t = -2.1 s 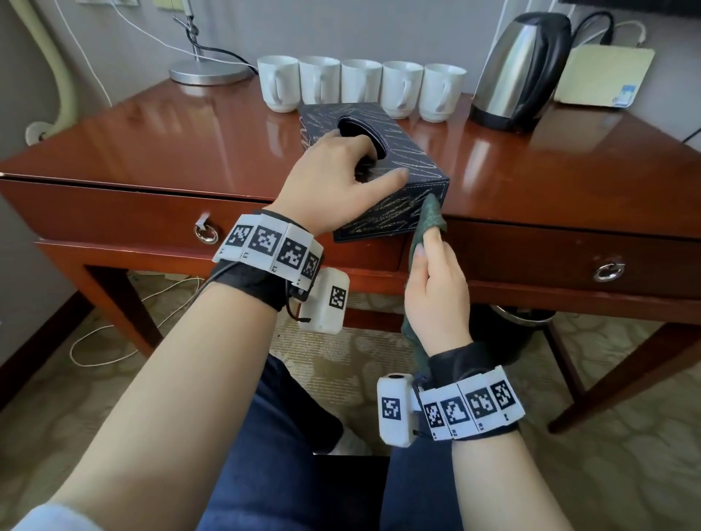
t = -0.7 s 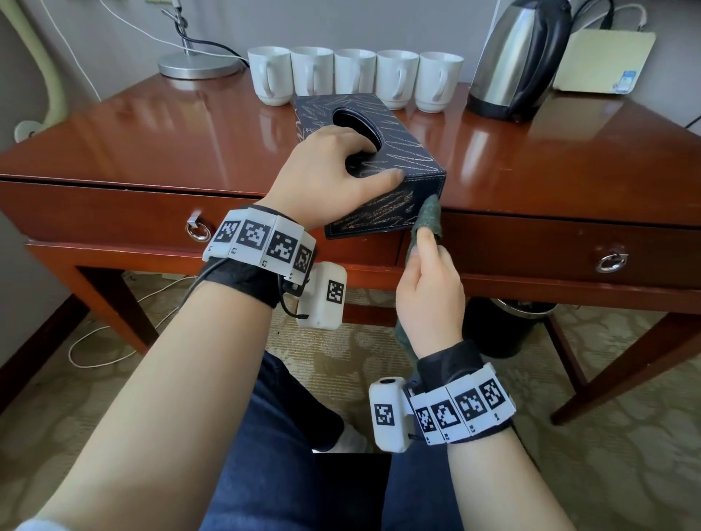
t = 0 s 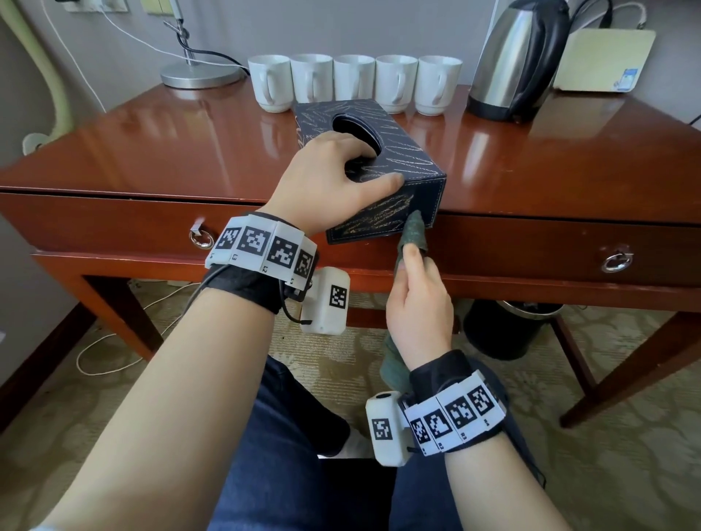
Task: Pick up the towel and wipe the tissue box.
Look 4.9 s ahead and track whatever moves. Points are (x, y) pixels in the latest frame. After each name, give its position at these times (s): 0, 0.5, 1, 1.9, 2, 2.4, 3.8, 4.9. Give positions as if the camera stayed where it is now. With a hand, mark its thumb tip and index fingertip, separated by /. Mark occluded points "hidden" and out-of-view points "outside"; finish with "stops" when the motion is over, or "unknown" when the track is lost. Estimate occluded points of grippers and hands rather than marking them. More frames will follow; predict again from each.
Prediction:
dark green towel: (413, 238) (412, 246) (432, 242) (389, 254) (388, 254) (404, 246) (416, 218) (408, 211)
right hand: (404, 269)/(401, 245) (392, 277)/(397, 253) (420, 269)/(427, 244) (377, 285)/(375, 262) (377, 287)/(375, 263) (390, 279)/(389, 256) (402, 253)/(402, 230) (396, 247)/(392, 221)

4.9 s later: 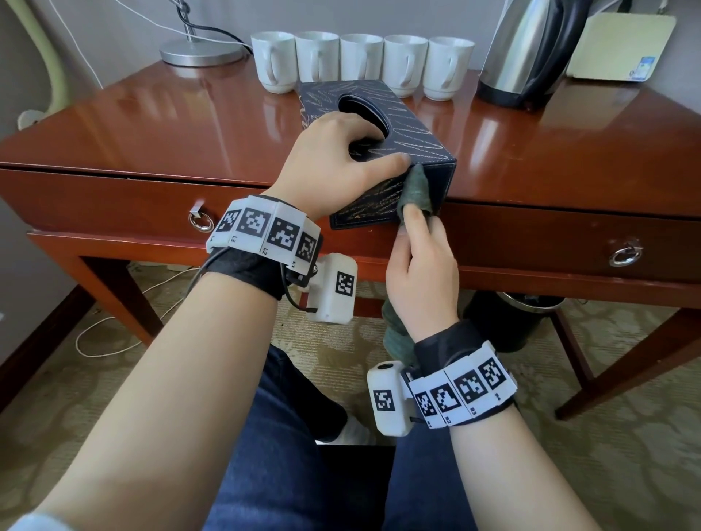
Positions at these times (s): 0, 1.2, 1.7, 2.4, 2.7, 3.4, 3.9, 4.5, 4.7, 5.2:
dark green towel: (415, 197) (391, 238) (395, 234) (403, 231) (402, 223) (391, 240) (381, 245) (384, 233) (397, 226) (409, 221)
left hand: (407, 155)/(384, 144) (408, 154)/(384, 143) (410, 154)/(384, 143) (409, 158)/(383, 143) (410, 157)/(384, 141) (408, 154)/(384, 142) (408, 156)/(384, 142) (409, 153)/(384, 143) (409, 150)/(384, 141) (411, 139)/(377, 156)
right hand: (401, 234)/(398, 207) (386, 277)/(376, 250) (391, 271)/(382, 244) (396, 269)/(386, 241) (398, 261)/(388, 234) (384, 280)/(375, 254) (375, 284)/(364, 260) (379, 269)/(368, 246) (388, 264)/(381, 239) (397, 257)/(394, 232)

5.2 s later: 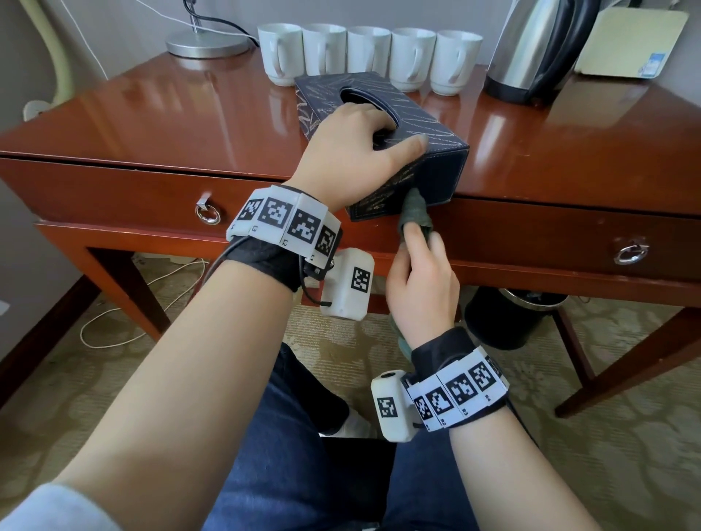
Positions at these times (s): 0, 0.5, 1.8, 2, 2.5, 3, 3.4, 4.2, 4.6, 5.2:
dark green towel: (415, 216) (406, 210) (412, 211) (418, 187) (429, 184) (424, 187) (439, 194) (402, 220) (408, 208) (422, 196)
left hand: (419, 133)/(385, 150) (369, 115)/(388, 136) (391, 143)/(390, 129) (391, 143)/(392, 130) (390, 144)/(391, 130) (389, 144)/(391, 129) (399, 142)/(393, 134) stops
right hand: (403, 251)/(400, 227) (396, 243)/(391, 220) (398, 243)/(395, 219) (405, 222)/(400, 200) (418, 217)/(411, 193) (411, 221)/(405, 196) (426, 229)/(427, 199) (388, 251)/(385, 229) (395, 238)/(392, 216) (406, 228)/(404, 205)

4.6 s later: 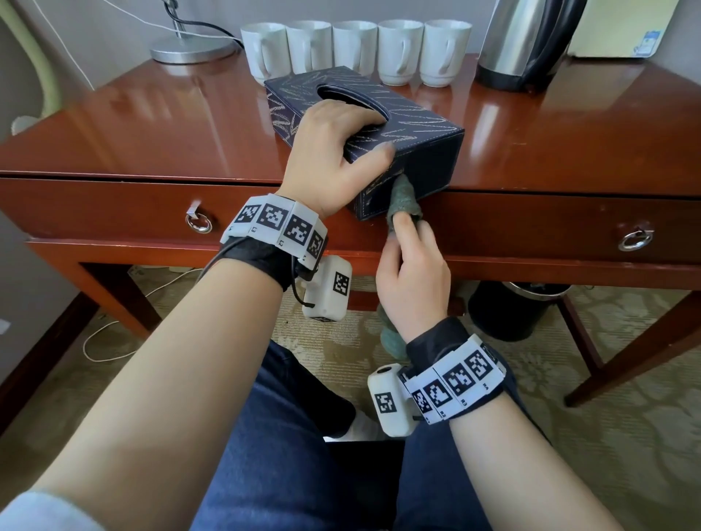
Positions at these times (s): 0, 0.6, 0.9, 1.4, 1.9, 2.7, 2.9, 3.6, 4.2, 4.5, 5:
dark tissue box with scribbles: (375, 132) (374, 132) (375, 132) (371, 132) (371, 131) (373, 130) (374, 130) (374, 131) (382, 127) (363, 139) (345, 123)
dark green towel: (403, 206) (417, 192) (402, 193) (426, 181) (402, 199) (386, 208) (374, 236) (408, 222) (435, 246) (430, 238) (411, 242)
left hand: (388, 138)/(380, 128) (388, 139)/(382, 126) (387, 139)/(380, 126) (377, 134)/(382, 122) (376, 134)/(382, 122) (375, 131)/(381, 123) (376, 133)/(381, 124) (386, 130)/(381, 125) (428, 180)/(376, 131) (369, 191)/(352, 121) (344, 156)/(253, 122)
right hand: (391, 238)/(387, 215) (402, 227)/(399, 202) (388, 227)/(385, 201) (408, 215)/(410, 185) (392, 231)/(385, 209) (375, 240)/(369, 218) (374, 269)/(362, 249) (399, 257)/(393, 236) (435, 225)/(443, 192) (425, 235)/(418, 214) (404, 241)/(397, 217)

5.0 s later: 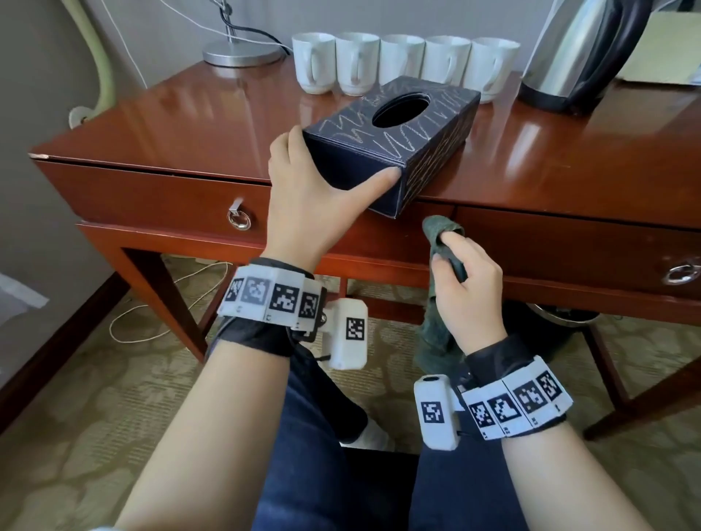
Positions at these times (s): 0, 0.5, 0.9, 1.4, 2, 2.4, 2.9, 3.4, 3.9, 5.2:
dark tissue box with scribbles: (394, 137) (396, 138) (393, 140) (403, 146) stops
dark green towel: (447, 257) (447, 260) (430, 243) (392, 214) (377, 214) (383, 198) (372, 223) (366, 240) (374, 230) (394, 223)
left hand: (392, 169)/(304, 130) (403, 166)/(301, 132) (368, 155)/(298, 124) (350, 166)/(300, 127) (352, 164)/(304, 130) (350, 165)/(304, 131) (349, 166)/(304, 132) (350, 166)/(303, 133) (351, 166)/(304, 134) (340, 160)/(306, 129)
right hand: (439, 256)/(434, 231) (442, 256)/(439, 232) (430, 245)/(430, 213) (387, 245)/(379, 227) (377, 252)/(366, 227) (377, 237)/(368, 211) (377, 263)/(364, 236) (369, 280)/(358, 255) (377, 267)/(366, 245) (392, 261)/(384, 239)

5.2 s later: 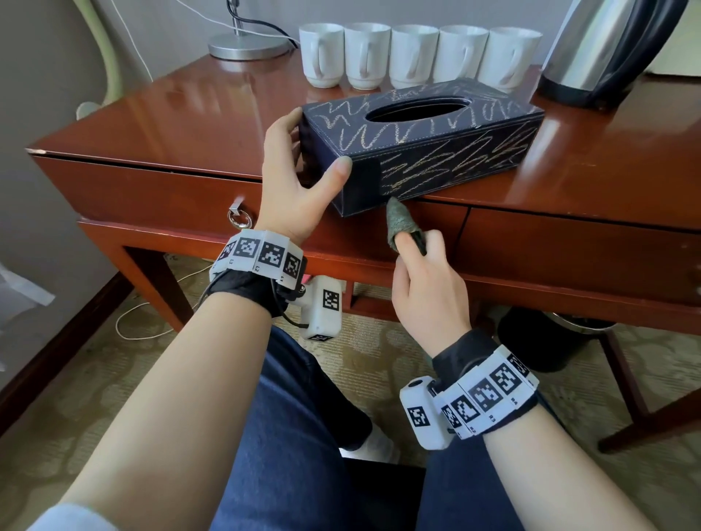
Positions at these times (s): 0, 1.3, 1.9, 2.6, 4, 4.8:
dark green towel: (403, 224) (385, 177) (370, 199) (380, 216) (389, 206) (401, 213)
left hand: (345, 156)/(310, 122) (327, 132)/(295, 115) (328, 128)/(295, 111) (329, 130)/(296, 112) (324, 135)/(306, 117) (329, 128)/(310, 111)
right hand: (400, 265)/(392, 241) (380, 233)/(373, 199) (373, 254)/(362, 216) (397, 264)/(379, 232) (383, 243)/(377, 216) (402, 257)/(391, 224)

